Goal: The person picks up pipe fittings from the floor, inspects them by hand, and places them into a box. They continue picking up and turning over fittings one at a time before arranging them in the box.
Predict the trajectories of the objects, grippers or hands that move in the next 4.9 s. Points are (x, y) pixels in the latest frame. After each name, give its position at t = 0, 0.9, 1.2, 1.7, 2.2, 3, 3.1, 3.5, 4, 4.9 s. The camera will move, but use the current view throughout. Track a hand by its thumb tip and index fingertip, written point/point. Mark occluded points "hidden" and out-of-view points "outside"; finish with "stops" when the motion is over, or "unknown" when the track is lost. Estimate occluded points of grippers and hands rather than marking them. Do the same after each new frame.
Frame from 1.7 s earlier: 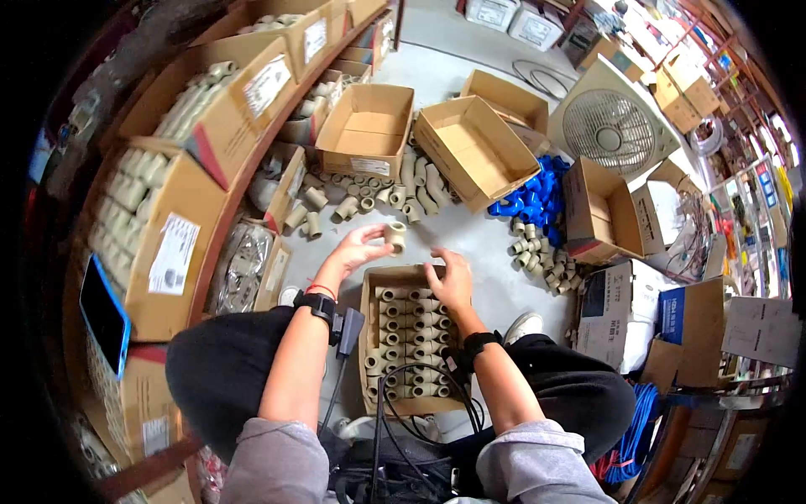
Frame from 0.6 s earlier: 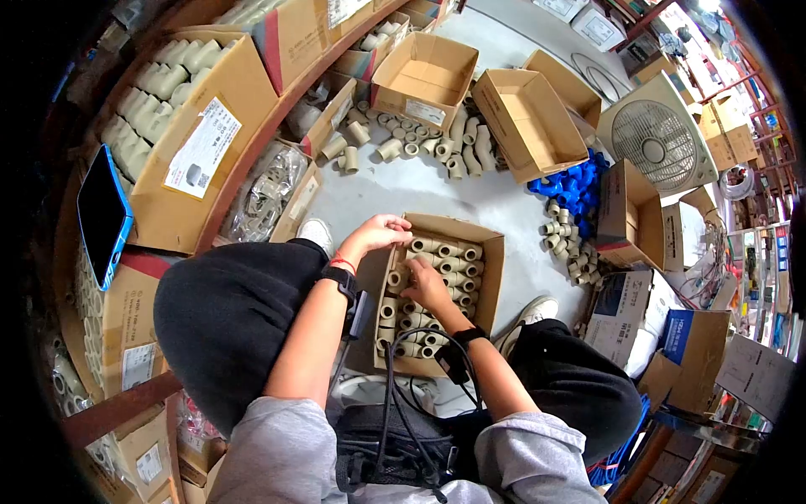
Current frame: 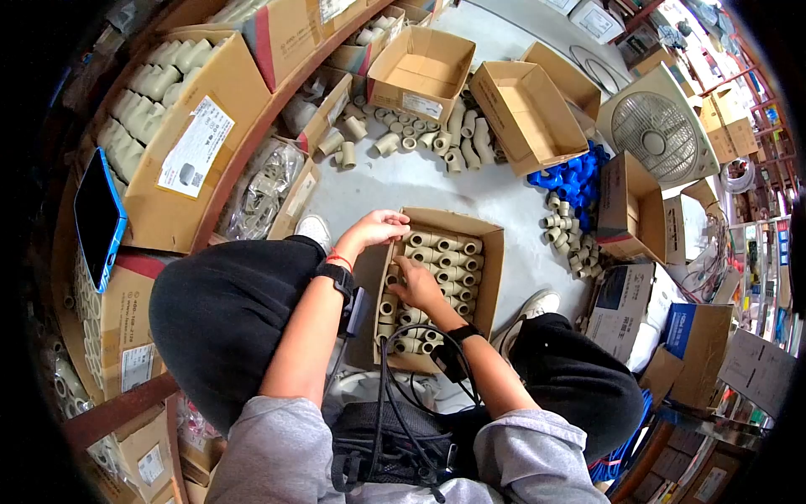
beige plastic tee pipe fitting: (346, 154) (346, 154) (346, 154) (346, 154) (347, 152) (415, 134) (438, 129) (541, 138) (604, 303) (558, 374)
left hand: (408, 229)/(409, 222) (407, 228)/(408, 222) (407, 226)/(408, 223) (361, 178)/(361, 173) (353, 162)/(334, 155) (418, 139)/(406, 149) (438, 131)/(423, 145) (515, 112)/(521, 156) (573, 324)/(604, 288) (494, 379)/(531, 352)
right hand: (394, 289)/(396, 262) (395, 286)/(398, 263) (396, 289)/(399, 266) (464, 193)/(471, 188) (468, 202)/(467, 207) (458, 206)/(472, 191) (465, 191)/(489, 165) (551, 238)/(624, 124) (568, 393)/(622, 220) (569, 421)/(579, 298)

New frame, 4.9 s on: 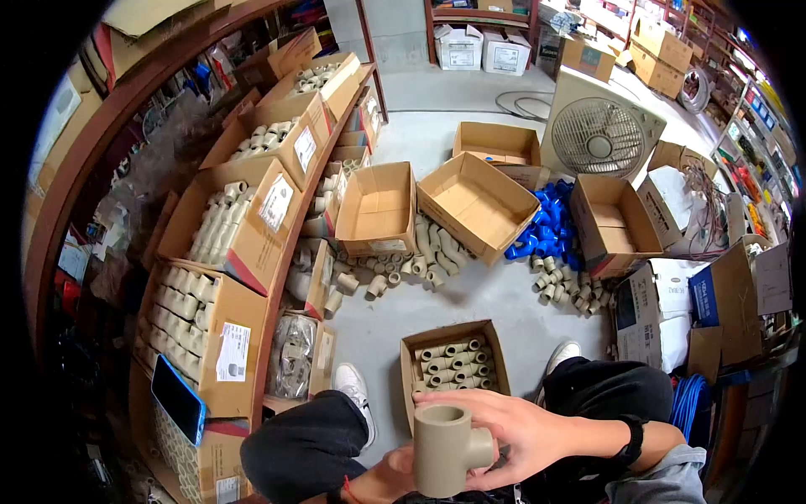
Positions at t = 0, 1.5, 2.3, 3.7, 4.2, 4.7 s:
beige plastic tee pipe fitting: (445, 450) (456, 462) (474, 421) (473, 392) (473, 392) (479, 384)
left hand: (415, 457)/(480, 430) (430, 490)/(484, 422) (448, 435)/(481, 400) (452, 410)/(446, 404) (450, 410)/(447, 406) unknown
right hand: (462, 478)/(428, 409) (474, 489)/(440, 407) (523, 350)/(521, 353) (487, 399)/(497, 378) (487, 400)/(496, 378) (493, 395)/(505, 372)

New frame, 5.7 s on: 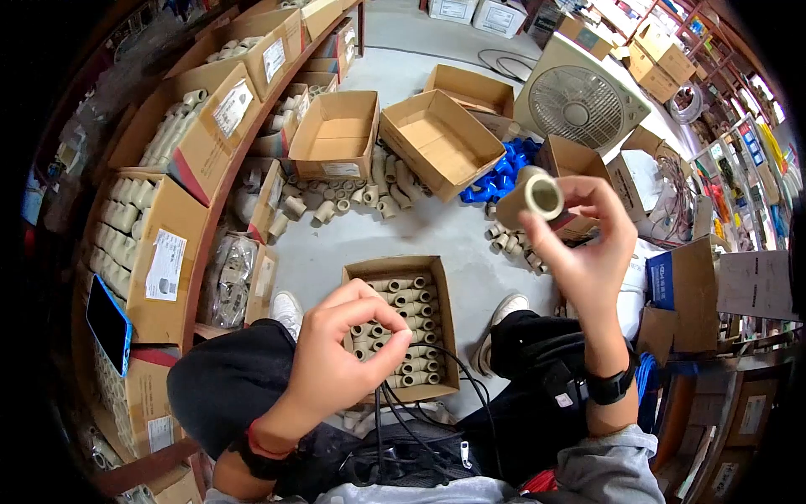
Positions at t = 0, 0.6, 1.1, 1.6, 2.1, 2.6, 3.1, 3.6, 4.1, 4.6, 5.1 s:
beige plastic tee pipe fitting: (530, 199) (561, 188) (554, 193) (460, 272) (458, 316) (465, 313) (418, 314) (416, 308) (406, 307) hidden hidden
left hand: (401, 336)/(397, 331) (407, 340)/(405, 331) (409, 338)/(411, 322) (398, 311)/(409, 316) (409, 322)/(412, 322) (421, 336)/(415, 303) (413, 339)/(403, 301) (406, 336)/(398, 301) (392, 336)/(378, 307) (314, 274)/(312, 274) (216, 235)/(217, 246)
right hand: (531, 217)/(561, 197) (568, 200)/(590, 185) (559, 209)/(576, 187) (495, 266)/(477, 238) (501, 296)/(454, 273) (488, 273)/(448, 277) (459, 280)/(438, 266) (434, 333)/(421, 294) (409, 336)/(401, 307) (368, 311)/(371, 295) (358, 314)/(357, 300)

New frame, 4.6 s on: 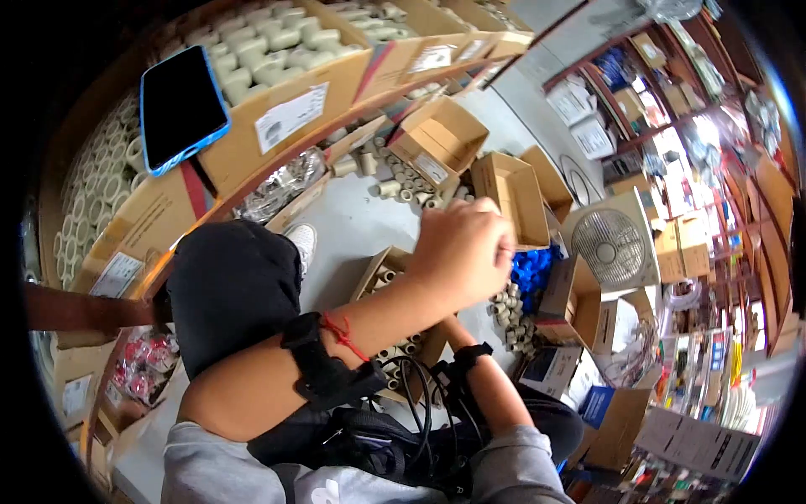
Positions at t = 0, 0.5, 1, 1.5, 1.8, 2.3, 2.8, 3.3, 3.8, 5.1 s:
beige plastic tee pipe fitting: (344, 166) (344, 166) (344, 166) (344, 166) (344, 166) (350, 167) (396, 158) (574, 285) (559, 345) (549, 355)
left hand: (501, 251)/(499, 250) (502, 172)/(496, 179) (492, 181)/(491, 179) (370, 199)/(366, 197) (358, 184)/(357, 170) (350, 174)/(356, 156) (406, 161)/(401, 140) (596, 276)/(588, 248) (592, 339)/(580, 303) (555, 379)/(580, 306)
right hand: (405, 297)/(413, 285) (378, 292)/(384, 280) (407, 280)/(409, 269) (440, 287)/(459, 272) (441, 284)/(461, 272) (440, 282)/(461, 275) (437, 288)/(460, 271) (519, 274)/(529, 247) (585, 340)/(595, 318) (566, 376)/(568, 356)

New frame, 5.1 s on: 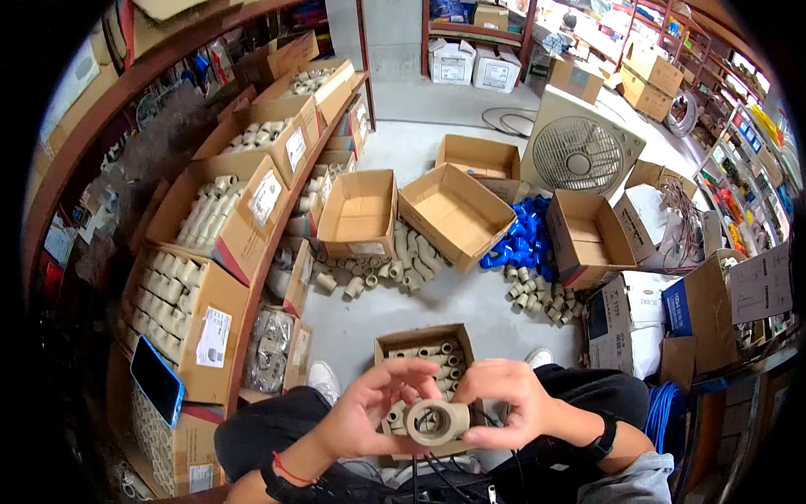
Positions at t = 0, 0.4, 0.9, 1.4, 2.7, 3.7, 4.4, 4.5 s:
beige plastic tee pipe fitting: (437, 422) (429, 366) (438, 405) hidden hidden hidden hidden hidden
left hand: (427, 455)/(434, 365) (360, 331)/(373, 323) (362, 346)/(370, 326) (352, 349)/(365, 340) (353, 355)/(368, 350) (352, 318)/(365, 317) (446, 420)/(444, 420) (453, 429)/(450, 428)
right hand: (466, 436)/(466, 410) (446, 374)/(462, 366) (434, 422)/(444, 411) (421, 390)/(434, 401) (428, 427)/(429, 421) (467, 314)/(465, 313) (453, 422)/(455, 407) (457, 428)/(457, 412)

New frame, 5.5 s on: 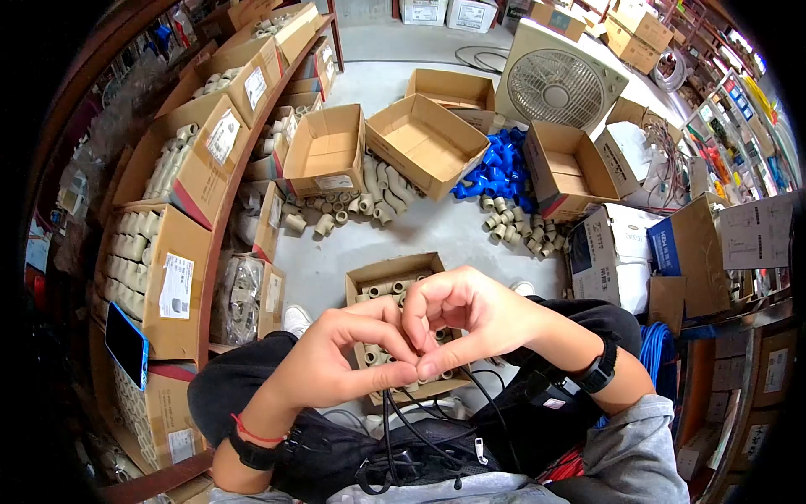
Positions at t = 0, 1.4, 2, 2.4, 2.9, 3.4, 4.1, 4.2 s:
left hand: (417, 380)/(416, 369) (403, 348)/(406, 333) (420, 363)/(410, 360) (417, 366)/(406, 367) (417, 377)/(402, 373) stops

